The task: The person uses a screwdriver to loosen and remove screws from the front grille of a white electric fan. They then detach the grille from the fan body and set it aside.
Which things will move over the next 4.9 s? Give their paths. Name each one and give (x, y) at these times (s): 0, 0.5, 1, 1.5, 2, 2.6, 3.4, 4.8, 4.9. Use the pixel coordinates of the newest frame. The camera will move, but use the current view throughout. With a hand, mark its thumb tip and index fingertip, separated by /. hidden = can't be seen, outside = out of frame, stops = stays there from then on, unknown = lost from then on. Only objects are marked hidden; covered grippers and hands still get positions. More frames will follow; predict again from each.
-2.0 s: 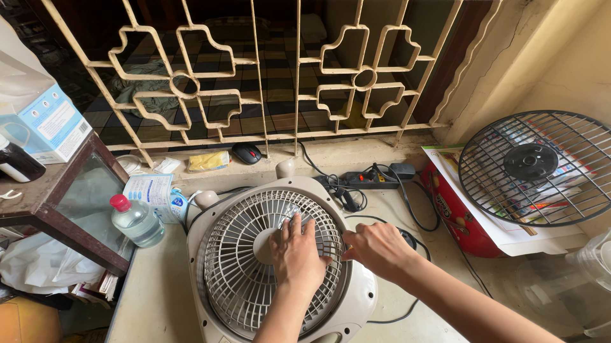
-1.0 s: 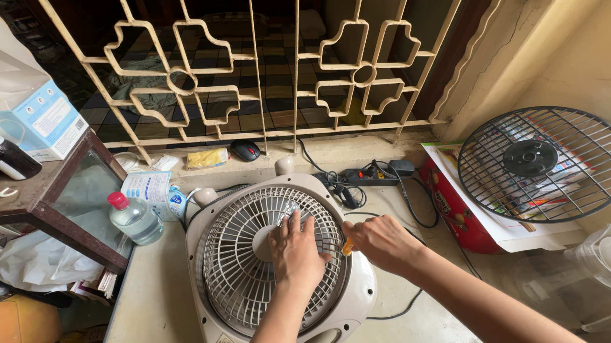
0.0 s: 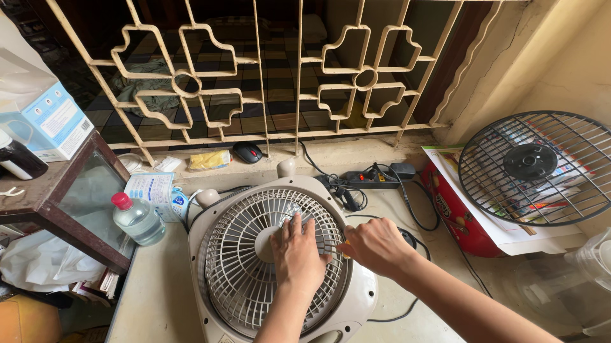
orange-handled screwdriver: (346, 252) (346, 252) (346, 253) (348, 251) (347, 249) (346, 248) (347, 247) (366, 227) (371, 226)
left hand: (328, 259)/(309, 218) (329, 260)/(309, 218) (327, 261)/(308, 219) (328, 260)/(309, 219) (328, 260)/(310, 219) (328, 259)/(309, 218) (327, 259)/(308, 217) (335, 232)/(310, 214) (336, 225)/(312, 209)
right hand: (340, 250)/(358, 241) (337, 244)/(362, 243) (338, 250)/(353, 245) (360, 245)/(348, 233) (357, 240)/(353, 233) (342, 252)/(352, 233) (345, 253)/(352, 235) (369, 230)/(365, 214) (372, 222)/(370, 209)

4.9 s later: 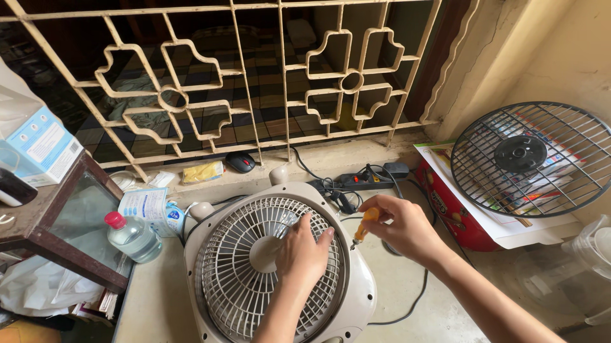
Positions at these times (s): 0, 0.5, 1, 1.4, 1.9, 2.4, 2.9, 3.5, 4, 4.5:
orange-handled screwdriver: (364, 228) (388, 217) (402, 210) (419, 210) (435, 207) (439, 218) hidden hidden hidden hidden
left hand: (330, 229)/(305, 214) (338, 217)/(319, 208) (347, 211)/(332, 203) (361, 203)/(350, 197) (379, 198)/(369, 197) (394, 197)/(385, 195) (391, 196)/(386, 199) (388, 194)/(383, 199) (384, 192)/(380, 198) (383, 195)/(378, 200)
right hand: (364, 224)/(362, 211) (383, 204)/(377, 185) (394, 199)/(395, 193) (408, 197)/(403, 195) (410, 198)/(423, 211) (417, 208)/(420, 221) (411, 217)/(413, 218) (406, 213)/(406, 217) (405, 220)/(402, 218) (398, 225)/(399, 221)

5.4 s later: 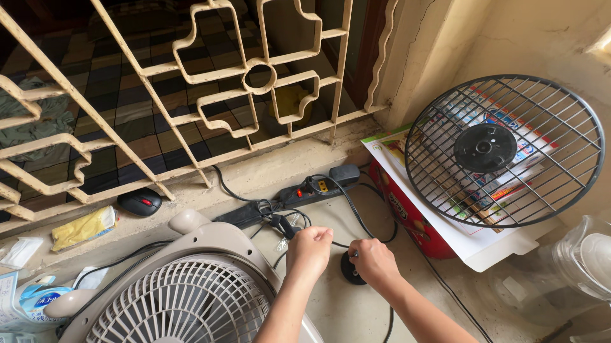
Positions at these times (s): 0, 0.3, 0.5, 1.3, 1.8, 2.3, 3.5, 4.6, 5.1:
orange-handled screwdriver: hidden hidden hidden (351, 235) (339, 235) (332, 240) (323, 261) (350, 288) (350, 288)
small metal screw: (355, 254) (350, 251) (346, 248) (325, 234) (310, 235) (299, 237) hidden (313, 280) (312, 278)
left hand: (329, 230)/(327, 232) (328, 232)/(325, 235) (327, 233)/(325, 235) (325, 237)/(324, 231) (310, 237)/(316, 238) (297, 237)/(303, 239) (290, 284)/(302, 274) (304, 278)/(314, 279) (302, 276)/(311, 273)
right hand: (353, 261)/(354, 256) (353, 257)/(354, 257) (352, 255)/(353, 254) (329, 237)/(331, 232) (313, 239)/(316, 233) (301, 237)/(300, 237) (313, 268)/(308, 248) (344, 280)/(362, 276) (350, 278)/(363, 276)

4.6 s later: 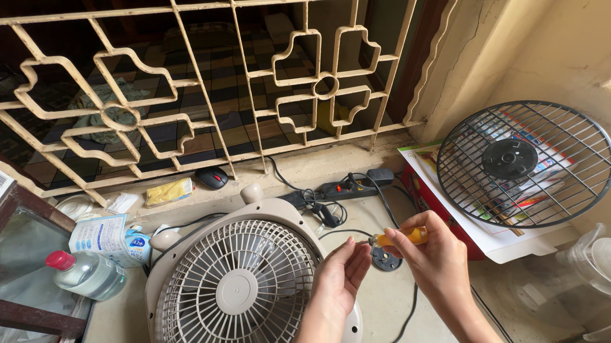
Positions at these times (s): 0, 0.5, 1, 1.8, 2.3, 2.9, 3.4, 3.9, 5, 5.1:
small metal screw: (357, 243) (356, 241) (357, 239) (355, 240) (354, 242) (352, 239) (347, 235) (358, 236) (352, 243) (351, 243)
left hand: (350, 239)/(357, 243) (349, 237)/(354, 239) (349, 236)/(355, 238) (347, 238)/(352, 238) (347, 239)/(351, 240) (343, 237)/(352, 239) (334, 231)/(336, 241) (292, 240)/(298, 241) (314, 278)/(261, 239) (314, 278)/(260, 239)
right hand: (390, 231)/(403, 231) (394, 231)/(404, 232) (398, 229)/(406, 229) (398, 231)/(406, 233) (393, 238)/(402, 238) (394, 240)/(400, 241) (399, 235)/(403, 238) (411, 234)/(415, 236) (400, 236)/(406, 236) (398, 236)/(405, 237)

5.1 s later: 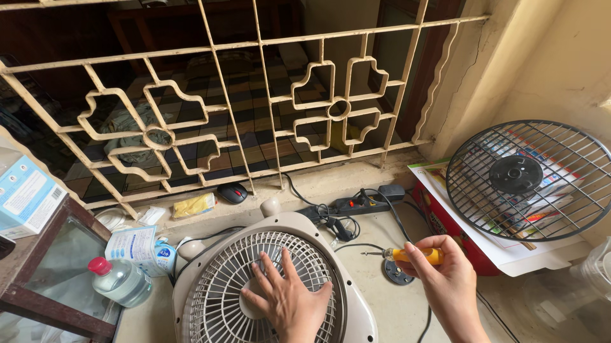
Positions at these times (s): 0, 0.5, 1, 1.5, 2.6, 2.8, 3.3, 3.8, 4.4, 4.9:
orange-handled screwdriver: (405, 254) (401, 256) (404, 257) (398, 252) (377, 238) (374, 235) (362, 229) (354, 219) (350, 217) (350, 215)
small metal screw: (365, 253) (363, 255) (365, 259) (360, 256) (349, 248) (346, 247) (336, 242) (330, 231) (325, 226) (325, 225)
left hand: (330, 288)/(278, 249) (329, 289)/(279, 250) (333, 285)/(278, 250) (334, 287)/(278, 250) (310, 252)/(275, 235) (308, 248)/(275, 234) (301, 243)/(274, 230) (300, 240)/(277, 228) (306, 239)/(279, 226) (317, 248)/(280, 227)
right hand: (410, 246)/(416, 247) (406, 247)/(412, 248) (408, 247)/(416, 248) (402, 242)/(408, 242) (378, 228)/(384, 231) (373, 226)/(379, 231) (362, 220)/(369, 224) (350, 212)/(358, 216) (351, 210)/(355, 213) (351, 208)/(354, 211)

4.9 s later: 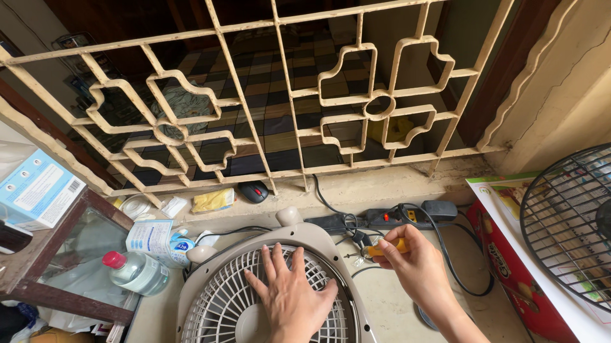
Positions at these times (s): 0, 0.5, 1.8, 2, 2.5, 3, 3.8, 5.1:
orange-handled screwdriver: (380, 250) (394, 252) (390, 284) (388, 289) (400, 314) hidden hidden hidden
left hand: (332, 286)/(293, 249) (335, 282)/(296, 249) (288, 285)/(257, 268) (271, 292)/(239, 281) (240, 319)/(203, 313) (212, 342)/outside outside outside
right hand: (382, 241)/(386, 244) (400, 235)/(408, 233) (367, 247)/(360, 244) (351, 249)/(353, 255) (350, 271)/(356, 258) (354, 273)/(360, 279) (353, 293)/(360, 281) (360, 293)/(361, 285)

